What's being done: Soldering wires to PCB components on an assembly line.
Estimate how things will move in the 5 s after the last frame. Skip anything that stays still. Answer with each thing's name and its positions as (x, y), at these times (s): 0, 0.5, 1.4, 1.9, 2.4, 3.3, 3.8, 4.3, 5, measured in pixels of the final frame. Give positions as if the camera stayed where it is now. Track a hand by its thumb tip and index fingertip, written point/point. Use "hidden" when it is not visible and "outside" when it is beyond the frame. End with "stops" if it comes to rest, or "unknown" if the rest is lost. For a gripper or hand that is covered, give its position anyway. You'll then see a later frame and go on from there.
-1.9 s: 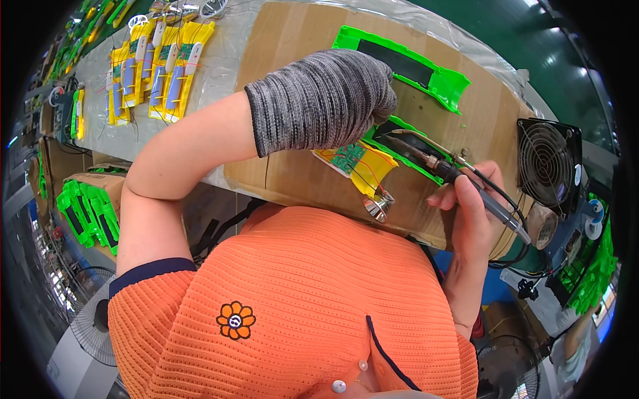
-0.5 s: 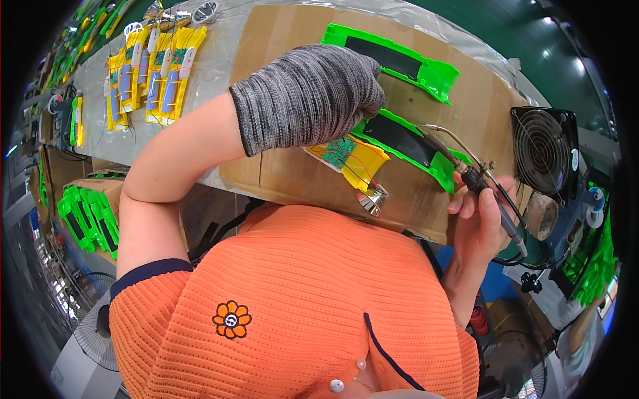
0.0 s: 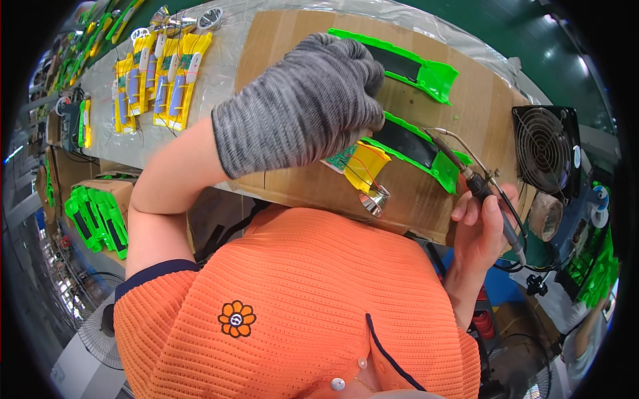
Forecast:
soldering iron: (478, 187) (480, 193) (468, 188) (480, 195) (484, 169) (464, 212) (454, 215) (444, 212) (439, 213)
green flashlight shell with solar panel: (407, 146) (420, 146) (414, 144) (415, 146) (414, 130) (389, 115) stops
yellow flashlight body with circuit board: (341, 159) (383, 178) (390, 182) (390, 182) (390, 167) (357, 148) (366, 156) (379, 160) (382, 160)
left hand: (358, 127)/(369, 121) (394, 155)/(399, 148) (392, 146)/(389, 137) (390, 147)/(386, 139) (392, 129)/(386, 123) (290, 157)/(308, 146) (340, 166)/(354, 161) (355, 158)/(363, 151) (359, 158)/(362, 149)
right hand: (492, 197)/(493, 190) (493, 203)/(490, 197) (475, 194)/(485, 190) (485, 204)/(490, 201) (498, 176)/(494, 181) (477, 225)/(481, 210) (467, 227)/(468, 216) (453, 220)/(460, 215) (439, 217)/(451, 214)

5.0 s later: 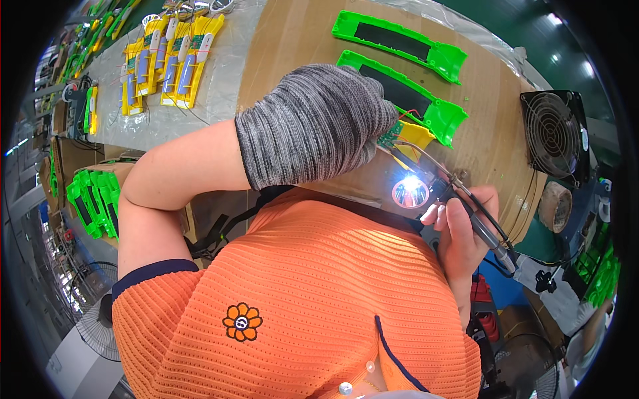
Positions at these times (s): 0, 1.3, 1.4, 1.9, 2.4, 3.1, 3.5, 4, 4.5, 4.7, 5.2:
soldering iron: (451, 196) (503, 192) (507, 194) (501, 187) (510, 187) (468, 201) (458, 194) (439, 177) (432, 174) (432, 172) (496, 179)
green flashlight shell with solar panel: (401, 95) (391, 140) (401, 84) outside outside hidden hidden hidden hidden hidden hidden
yellow flashlight body with circuit board: (393, 134) (382, 165) (396, 113) outside outside hidden hidden hidden hidden hidden hidden
yellow flashlight body with circuit board: (197, 62) (197, 62) (197, 62) (197, 62) (230, 42) (366, 124) (368, 124) (363, 126) stops
left hand: (370, 135)/(372, 126) (341, 157)/(372, 133) (351, 114)/(384, 78) outside (235, 72)/(219, 48) (356, 129)/(363, 124) (352, 128)/(359, 123) (349, 121)/(356, 111) stops
right hand: (452, 199)/(464, 196) (512, 203)/(508, 205) (514, 200)/(510, 206) (512, 195)/(507, 202) (519, 196)/(514, 194) (482, 211)/(484, 204) (471, 205)/(473, 193) (446, 185)/(459, 179) (437, 182)/(453, 174) (439, 183)/(455, 175) (507, 190)/(505, 189)

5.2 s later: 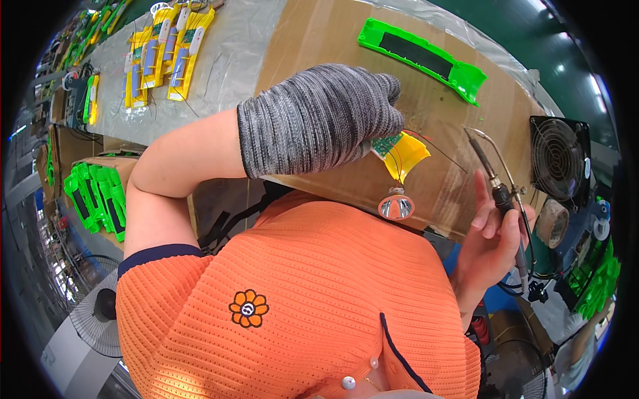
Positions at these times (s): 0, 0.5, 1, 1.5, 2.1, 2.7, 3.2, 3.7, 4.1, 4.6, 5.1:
soldering iron: (503, 199) (523, 203) (518, 155) (493, 178) (476, 170) (475, 169) (482, 171) (499, 182) (504, 197) (505, 206) (492, 200)
green flashlight shell with solar panel: (421, 58) (445, 89) (448, 103) (447, 141) (441, 141) (440, 139) (442, 140) (444, 143) (450, 143) stops
yellow flashlight body with circuit board: (384, 144) (385, 131) (385, 131) (385, 131) (385, 131) (385, 131) (385, 131) (385, 131) (385, 131) (428, 171) (429, 179)
left hand: (366, 133)/(382, 126) (405, 73)/(422, 70) (397, 91)/(401, 83) (408, 106)/(413, 105) (403, 107)/(402, 106) (402, 107)/(402, 105) (406, 104)/(406, 104) (403, 106)/(401, 105) (404, 137)/(413, 122) (436, 145)/(438, 138) (442, 145)/(439, 136)
right hand: (512, 211)/(510, 210) (532, 216)/(526, 218) (526, 164)/(526, 160) (505, 186)/(507, 183) (484, 174)/(490, 175) (483, 172)/(488, 174) (491, 174)/(494, 174) (507, 188)/(509, 185) (516, 208)/(513, 201) (514, 216)/(514, 210) (498, 209)/(505, 207)

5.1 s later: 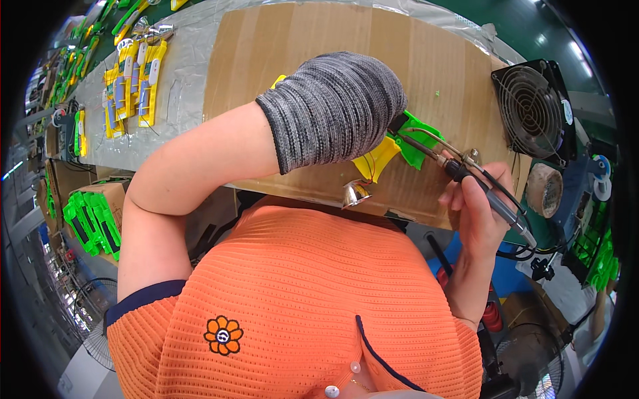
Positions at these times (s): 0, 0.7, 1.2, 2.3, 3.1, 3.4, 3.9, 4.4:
soldering iron: (458, 172) (475, 173) (469, 134) (448, 180) (425, 184) (420, 181) (418, 184) (476, 172)
green flashlight shell with solar panel: (399, 125) (407, 132) (395, 100) (373, 86) stops
yellow flashlight body with circuit board: (370, 158) (370, 158) (369, 135) (331, 120) (355, 128) stops
left hand: (382, 121)/(380, 114) (387, 132)/(384, 117) (373, 114)/(368, 104) (310, 133)/(320, 123) (329, 125)/(332, 122) stops
right hand: (467, 180)/(476, 176) (483, 179)/(485, 180) (486, 144)/(484, 141) (467, 186)/(463, 182) (433, 190)/(445, 186) (426, 187)/(437, 183) (422, 190)/(437, 184) (491, 182)/(485, 180)

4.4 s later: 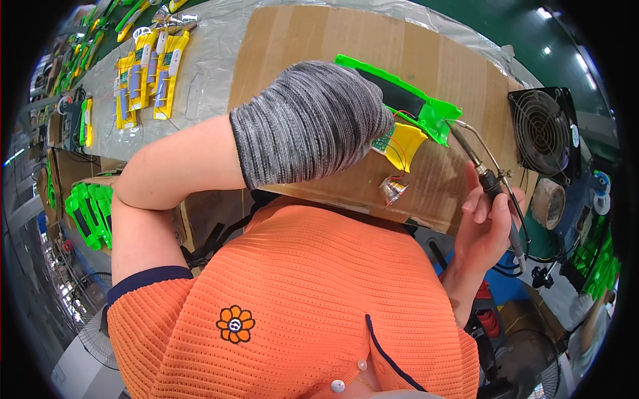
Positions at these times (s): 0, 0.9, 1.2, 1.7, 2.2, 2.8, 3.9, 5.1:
soldering iron: (491, 186) (508, 183) (495, 170) (492, 130) (489, 126) (486, 121) (509, 187) (503, 94)
green flashlight shell with solar panel: (399, 97) outside outside outside stops
yellow flashlight body with circuit board: (384, 139) outside outside outside stops
bunch of green flashlight shells: hidden (99, 226) (99, 226) (99, 226) (105, 217) (89, 225) (382, 85) (363, 70)
left hand: (361, 135)/(361, 126) outside outside (109, 211)/(87, 202) (131, 210)/(106, 201) (107, 219)/(88, 210) (359, 68)/(365, 35) (214, 53)/(187, 51)
right hand: (504, 196)/(498, 194) (518, 198)/(499, 194) (507, 181)/(504, 182) (509, 165)/(498, 161) (490, 153)/(481, 150) (494, 165)/(486, 163) (516, 199)/(510, 204) (515, 98)/(501, 110)

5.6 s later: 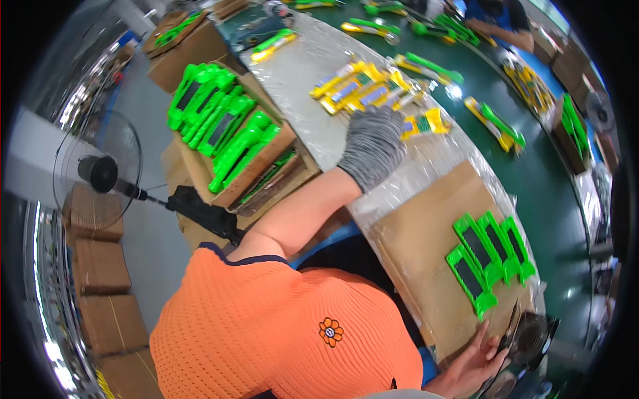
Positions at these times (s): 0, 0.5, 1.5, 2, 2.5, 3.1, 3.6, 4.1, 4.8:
soldering iron: (504, 343) (496, 335) (460, 330) (458, 328) (459, 330) (468, 343) (456, 329) (456, 326) (478, 349)
yellow flashlight body with circuit board: (413, 125) (447, 273) (449, 282) stops
left hand: (398, 142)/(398, 125) (424, 255)/(453, 253) (439, 271)/(447, 271) stops
right hand: (508, 351)/(502, 346) (499, 346)/(497, 338) (466, 335)/(469, 336) (462, 333)/(466, 334) (462, 333)/(466, 335) (477, 350)/(475, 349) (459, 334)/(465, 334) (459, 332)/(465, 333) (484, 357)/(480, 357)

